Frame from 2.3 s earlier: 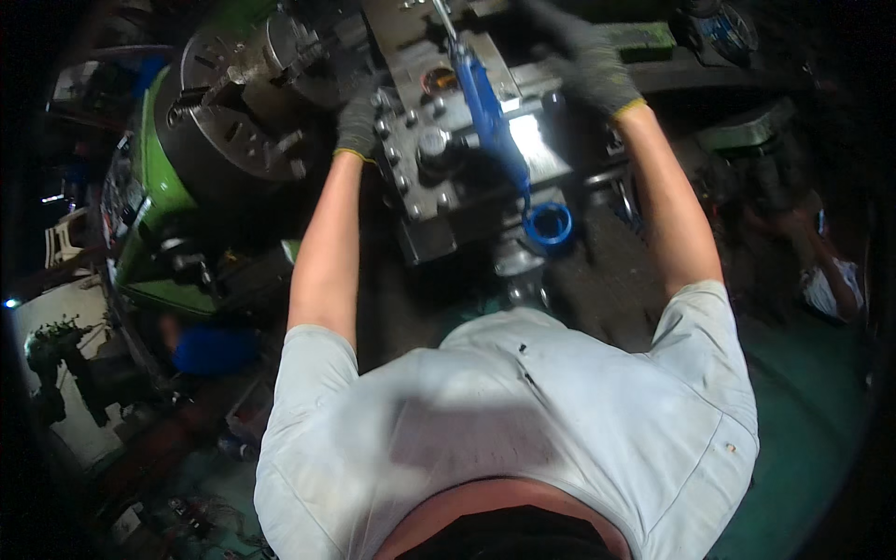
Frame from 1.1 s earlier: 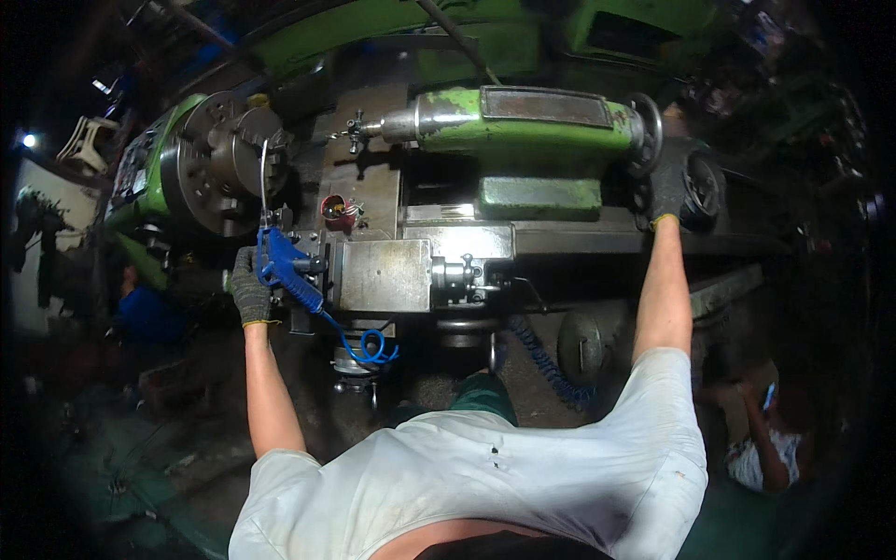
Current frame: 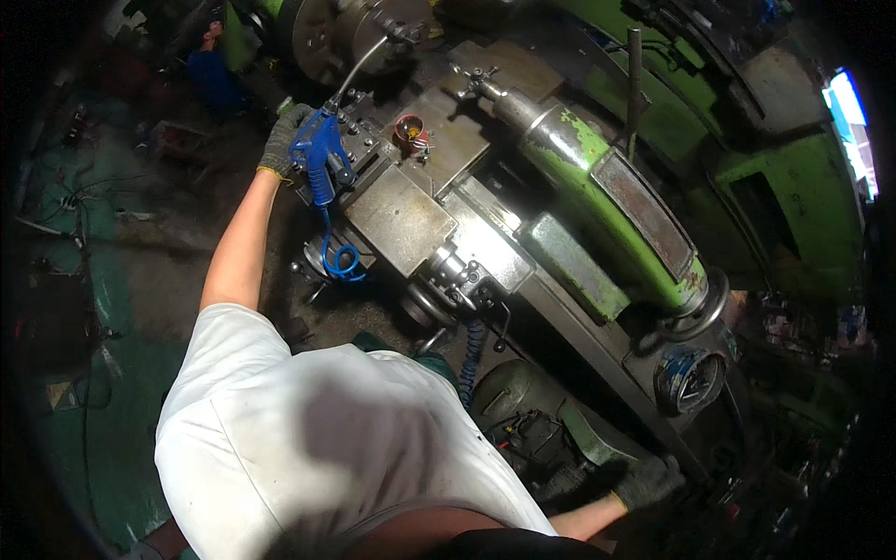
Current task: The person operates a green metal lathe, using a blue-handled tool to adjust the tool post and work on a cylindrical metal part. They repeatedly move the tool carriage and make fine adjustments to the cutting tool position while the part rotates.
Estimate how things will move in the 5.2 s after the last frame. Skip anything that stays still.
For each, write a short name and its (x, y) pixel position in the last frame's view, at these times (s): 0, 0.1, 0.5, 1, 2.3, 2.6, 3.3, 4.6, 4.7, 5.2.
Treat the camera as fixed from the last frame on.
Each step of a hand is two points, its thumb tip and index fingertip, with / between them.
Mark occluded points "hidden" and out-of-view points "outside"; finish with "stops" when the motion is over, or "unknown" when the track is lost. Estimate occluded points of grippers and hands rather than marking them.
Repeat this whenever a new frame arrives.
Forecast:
left hand: (314, 118)/(318, 120) (320, 112)/(324, 114) (339, 110)/(342, 108) (332, 122)/(343, 118) (298, 144)/(294, 141) (310, 137)/(306, 133) (335, 123)/(334, 120) (338, 127)/(337, 123) stops
right hand: (673, 466)/(673, 447) (647, 442)/(646, 437) (603, 388)/(612, 381) (628, 358)/(648, 349) unknown

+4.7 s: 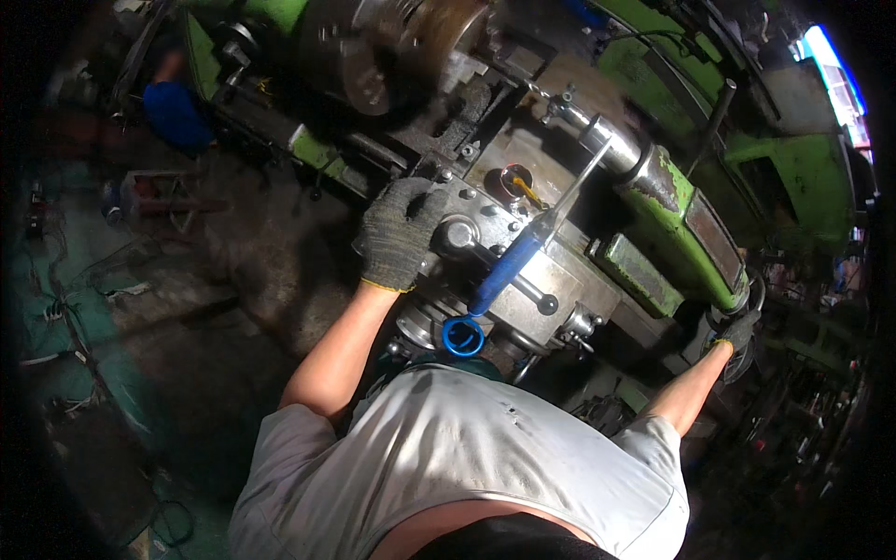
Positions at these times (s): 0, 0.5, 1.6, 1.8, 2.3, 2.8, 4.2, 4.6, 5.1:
left hand: (441, 199)/(430, 188) (443, 200)/(430, 188) (451, 213)/(439, 191) (453, 213)/(439, 186) (452, 214)/(433, 188) (426, 202)/(420, 179) (330, 299)/(331, 294) (326, 309)/(325, 303) (332, 304)/(331, 298)
right hand: (763, 309)/(745, 295) (759, 309)/(747, 295) (749, 298)/(742, 287) (749, 298)/(743, 287) (744, 299)/(740, 285) (683, 276)/(688, 264) (551, 216)/(570, 217) (551, 214)/(571, 216) (554, 221)/(568, 221)

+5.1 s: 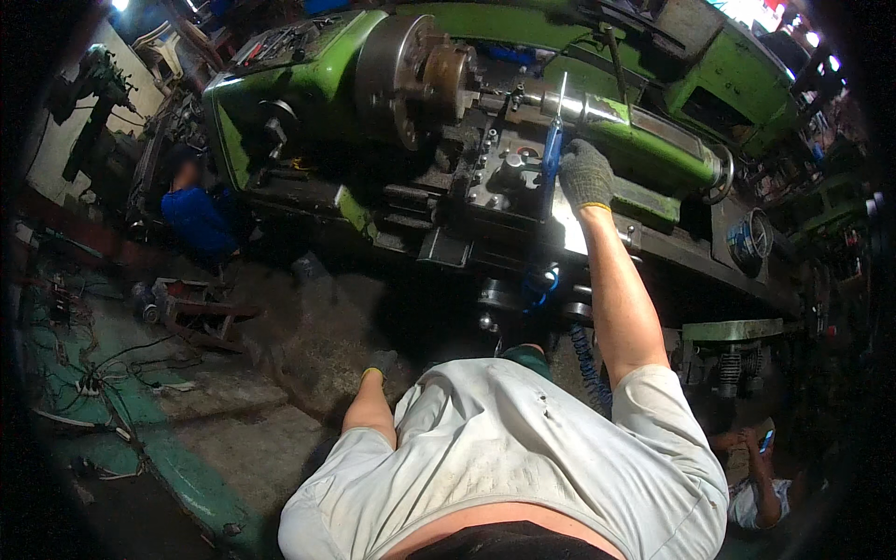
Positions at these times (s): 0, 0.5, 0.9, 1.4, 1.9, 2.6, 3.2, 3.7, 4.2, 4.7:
blue air blow gun: (552, 154) (552, 154) (552, 154) (552, 154) (552, 154) (552, 154) (552, 154) (552, 154) (560, 163) (624, 146)
left hand: (397, 357)/(394, 354) (406, 348)/(403, 348) (409, 342)/(404, 345) (415, 354)/(406, 355) (415, 321)/(410, 321) (415, 314)/(410, 314) (401, 325)/(397, 328) (377, 259)/(376, 266) (371, 238)/(368, 238) (380, 254)/(374, 245)
right hand: (560, 150)/(570, 154) (562, 153)/(562, 150) (558, 155)/(558, 152) (558, 158)/(556, 151) (574, 164)/(572, 163) (577, 159)/(577, 157) (567, 159)/(564, 155) (584, 171)/(580, 163) (538, 192)/(572, 164) (619, 153)/(632, 144)

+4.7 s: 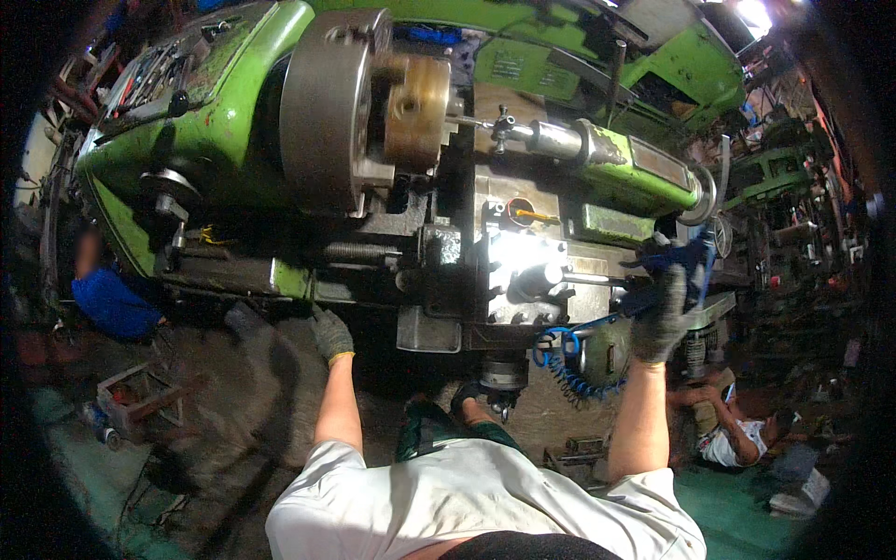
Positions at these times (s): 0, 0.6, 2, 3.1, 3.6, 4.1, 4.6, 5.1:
blue air blow gun: (686, 263) (697, 206) (552, 132) (521, 163) (512, 163) (517, 165) (532, 148) (520, 133)
thin lathe lever with black knob: (315, 298) (327, 314) stops
left hand: (334, 318)/(323, 308) (375, 307)/(361, 299) (548, 277)/(545, 256) (546, 277)/(543, 253) (545, 277)/(543, 253) (541, 278)/(538, 254) (548, 277)/(546, 256) (551, 278)/(549, 259)
right hand: (675, 265)/(679, 239) (701, 167)/(677, 159) (530, 148)/(516, 119) (517, 178)/(514, 153) (511, 178)/(501, 150) (514, 177)/(501, 153) (515, 153)/(510, 150) (497, 132)/(491, 131)

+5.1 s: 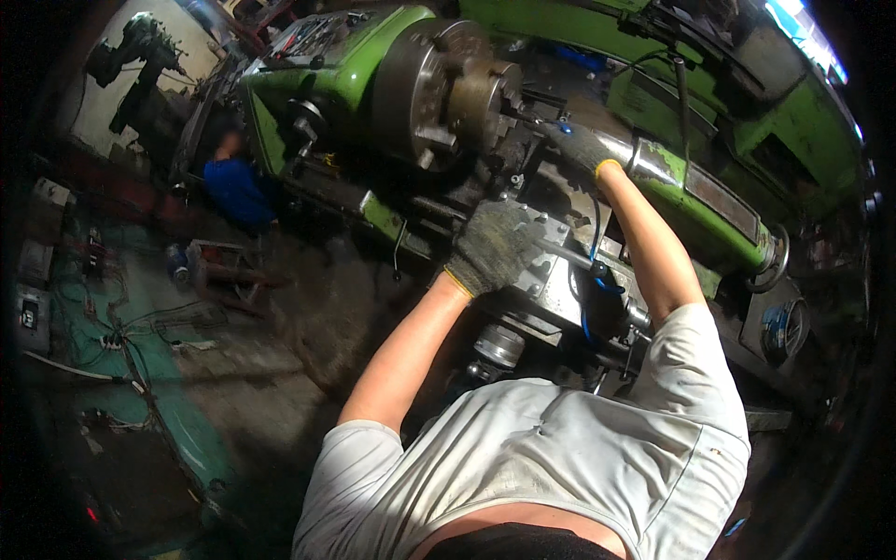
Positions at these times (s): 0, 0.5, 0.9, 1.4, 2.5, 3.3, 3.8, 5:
blue air blow gun: (568, 133) (572, 149) (556, 157) (546, 172) (609, 157) (557, 232) stops
small yellow-handled brush: hidden hidden hidden hidden hidden (547, 196) (545, 184) (553, 115)
thin lathe lever with black knob: (398, 251) (398, 251) (398, 251) (398, 251) (398, 251) (398, 251) (401, 250) (375, 208)
left hand: (539, 250)/(541, 231) (538, 250)/(540, 231) (537, 249)/(542, 230) (536, 249)/(540, 230) (533, 250)/(539, 232) (439, 238)/(435, 223) (407, 272)/(395, 268) (472, 234)/(466, 210)
right hand: (547, 128)/(553, 131) (555, 155)/(563, 136) (549, 167)/(561, 151) (539, 196)/(557, 163) (586, 110)/(570, 116) (630, 231)/(648, 210) (578, 200)/(583, 198) (580, 112)/(584, 109)

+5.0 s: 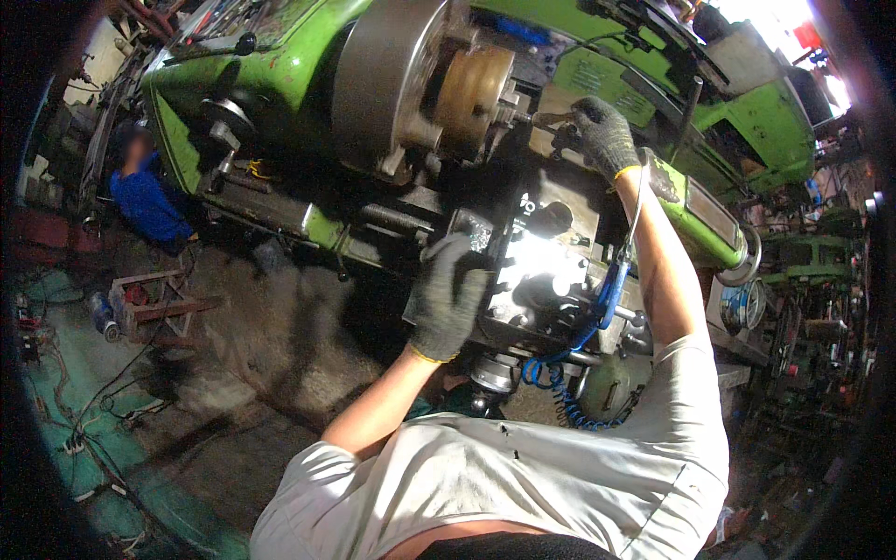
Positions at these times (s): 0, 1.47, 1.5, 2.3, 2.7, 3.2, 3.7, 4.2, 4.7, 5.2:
small yellow-handled brush: (553, 118) (559, 110) (563, 111) (586, 139) (581, 212) (565, 226) (565, 226) (565, 226) (565, 226) hidden
thin lathe lever with black knob: (340, 258) (340, 258) (340, 258) (340, 255) (341, 254) (347, 237) (372, 243) (372, 243) hidden hidden
left hand: (479, 276)/(464, 244) (542, 303)/(557, 255) (542, 303)/(557, 254) (372, 283)/(352, 275) (330, 256)/(337, 256) (367, 246)/(356, 237) (545, 312)/(521, 236) (541, 310)/(505, 223) (525, 263)/(532, 243) (507, 257)/(521, 236)
right hand: (575, 111)/(577, 107) (587, 115)/(579, 99) (589, 112)/(580, 99) (611, 124)/(607, 119) (603, 216)/(599, 201) (742, 248)/(750, 265) (754, 262)/(739, 252) (745, 263)/(737, 264) (633, 249)/(636, 228) (558, 226)/(544, 210)

